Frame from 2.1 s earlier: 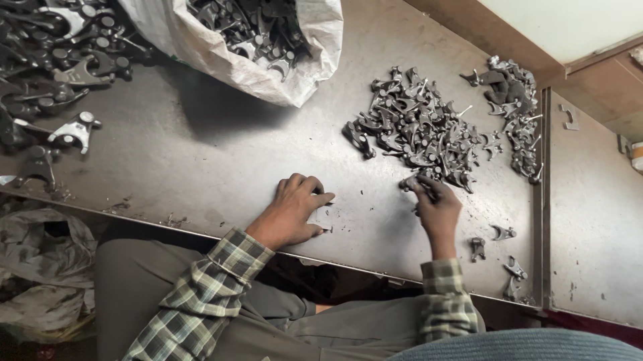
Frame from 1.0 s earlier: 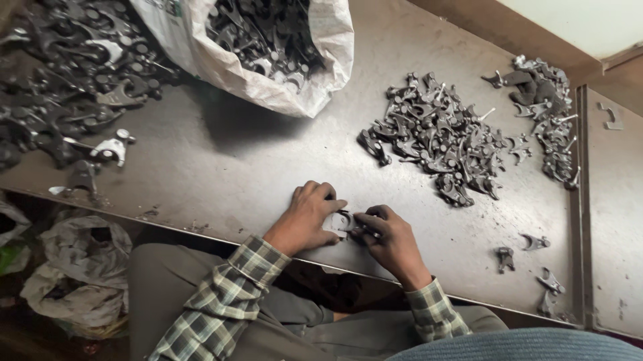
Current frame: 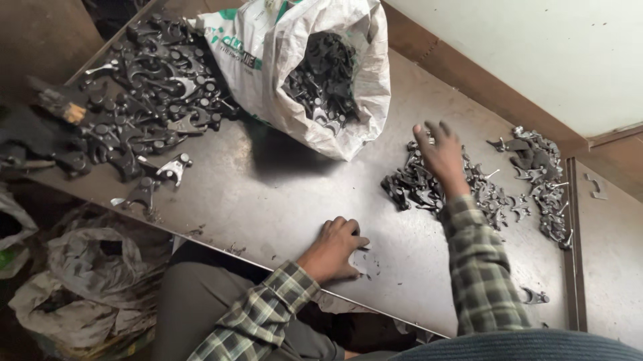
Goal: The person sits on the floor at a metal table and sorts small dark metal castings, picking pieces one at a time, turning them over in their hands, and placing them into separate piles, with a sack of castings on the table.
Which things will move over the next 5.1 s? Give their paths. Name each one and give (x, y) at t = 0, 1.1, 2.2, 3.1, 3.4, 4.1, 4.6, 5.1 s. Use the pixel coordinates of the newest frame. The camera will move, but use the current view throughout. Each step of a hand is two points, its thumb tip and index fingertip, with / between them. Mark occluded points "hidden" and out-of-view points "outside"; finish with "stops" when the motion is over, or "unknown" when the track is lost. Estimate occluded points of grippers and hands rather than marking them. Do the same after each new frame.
dark forked metal casting: hidden (372, 237) (360, 293) (354, 295) hidden hidden hidden hidden
dark forked metal casting: hidden hidden hidden hidden (407, 271) (370, 288) (347, 293) (338, 292)
left hand: (358, 278)/(366, 244) (344, 304)/(354, 266) (329, 312)/(339, 265) (328, 315)/(341, 268) (328, 313)/(341, 268) (316, 307)/(332, 258) (319, 315)/(335, 269) (318, 314)/(335, 268)
right hand: (411, 124)/(425, 115) (378, 246)/(362, 222) (363, 304)/(374, 283) (357, 301)/(363, 282) (401, 283)/(407, 270) (364, 298)/(373, 277) (351, 305)/(358, 283) (343, 304)/(350, 281)

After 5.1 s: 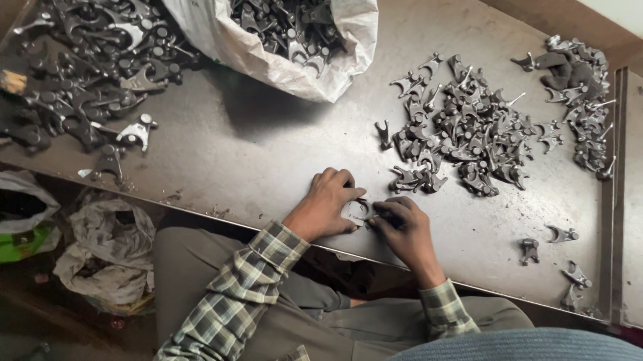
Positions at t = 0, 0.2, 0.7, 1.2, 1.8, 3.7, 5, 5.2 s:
dark forked metal casting: hidden hidden (424, 190) (430, 208) (401, 225) hidden hidden hidden
dark forked metal casting: hidden hidden hidden hidden (422, 205) (422, 205) (404, 207) (382, 208)
right hand: (372, 221)/(377, 204) (376, 222)/(382, 200) (413, 195)/(421, 172) (424, 211)/(425, 206) (398, 232)/(406, 215) unknown

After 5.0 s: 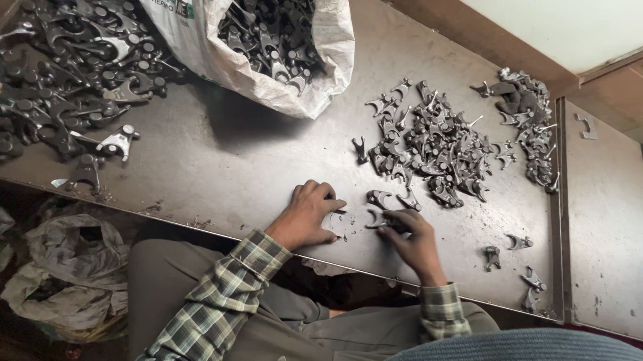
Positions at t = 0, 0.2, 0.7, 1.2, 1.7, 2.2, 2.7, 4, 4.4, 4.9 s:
dark forked metal casting: (383, 222) (363, 223) (343, 222) hidden hidden hidden hidden hidden hidden hidden
dark forked metal casting: (378, 199) (378, 199) (378, 199) (373, 196) (371, 214) (350, 219) (350, 220) hidden hidden hidden
dark forked metal casting: (409, 201) (409, 201) (409, 201) (409, 201) (409, 201) (409, 201) (409, 201) (409, 201) (405, 207) (344, 221)
right hand: (381, 230)/(386, 213) (364, 230)/(370, 214) (350, 231)/(354, 215) (365, 204)/(374, 189) (378, 223)/(383, 210) (351, 229)/(357, 214) (349, 230)/(352, 210) (429, 213)/(436, 203) (398, 211)/(410, 201) (345, 228)/(351, 212)

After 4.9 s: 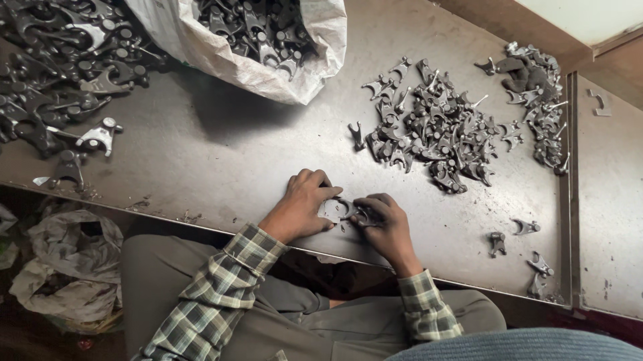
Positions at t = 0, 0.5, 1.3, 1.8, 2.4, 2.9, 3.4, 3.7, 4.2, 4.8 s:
dark forked metal casting: (453, 185) (453, 185) (455, 193) (404, 218) (345, 213) (334, 215) hidden hidden hidden hidden
dark forked metal casting: hidden hidden hidden (431, 183) (431, 183) (431, 183) (431, 183) (429, 188) (409, 205) (339, 217)
left hand: (330, 227)/(340, 192) (326, 228)/(337, 192) (324, 230)/(335, 193) (325, 231)/(336, 194) (325, 230)/(334, 193) (320, 232)/(332, 194) (317, 231)/(328, 192) stops
right hand: (351, 219)/(356, 202) (399, 210)/(393, 194) (454, 193)/(461, 191) (414, 227)/(417, 211) (355, 223)/(356, 203) (346, 228)/(341, 202) (474, 200)/(461, 185) (435, 190)/(445, 190) (408, 210)/(417, 199) (346, 229)/(348, 209)

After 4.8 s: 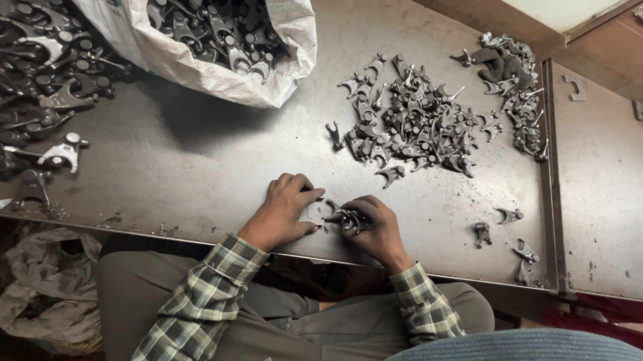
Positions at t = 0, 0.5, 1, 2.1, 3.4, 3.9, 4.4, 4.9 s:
dark forked metal casting: (390, 175) (390, 175) (390, 175) (390, 175) (390, 175) (395, 182) (355, 210) (341, 217)
dark forked metal casting: (335, 135) (335, 135) (335, 135) (335, 135) (339, 211) hidden hidden hidden
right hand: (346, 225)/(347, 206) (336, 224)/(334, 202) (360, 210)/(357, 196) (326, 102)/(343, 87) (343, 221)/(343, 206) (398, 191)/(402, 174) (357, 215)/(360, 201) (348, 225)/(351, 208)

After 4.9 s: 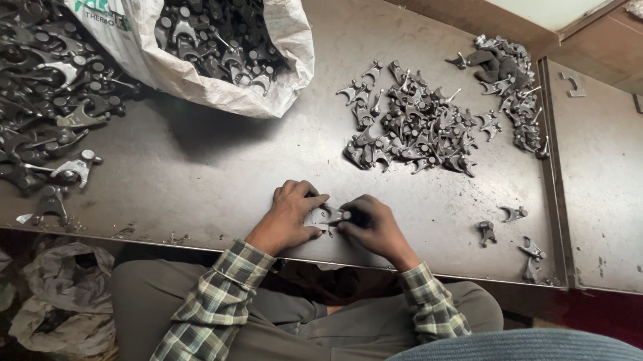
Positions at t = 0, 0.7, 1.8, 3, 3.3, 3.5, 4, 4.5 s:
dark forked metal casting: hidden (348, 172) (337, 217) (336, 215) (336, 215) (341, 214) (335, 217) (336, 215)
right hand: (344, 225)/(347, 207) (347, 181)/(342, 168) (350, 225)/(348, 205) (350, 223)/(342, 204) (350, 223)/(346, 201) (353, 222)/(349, 200) (347, 225)/(341, 204) (345, 221)/(350, 204)

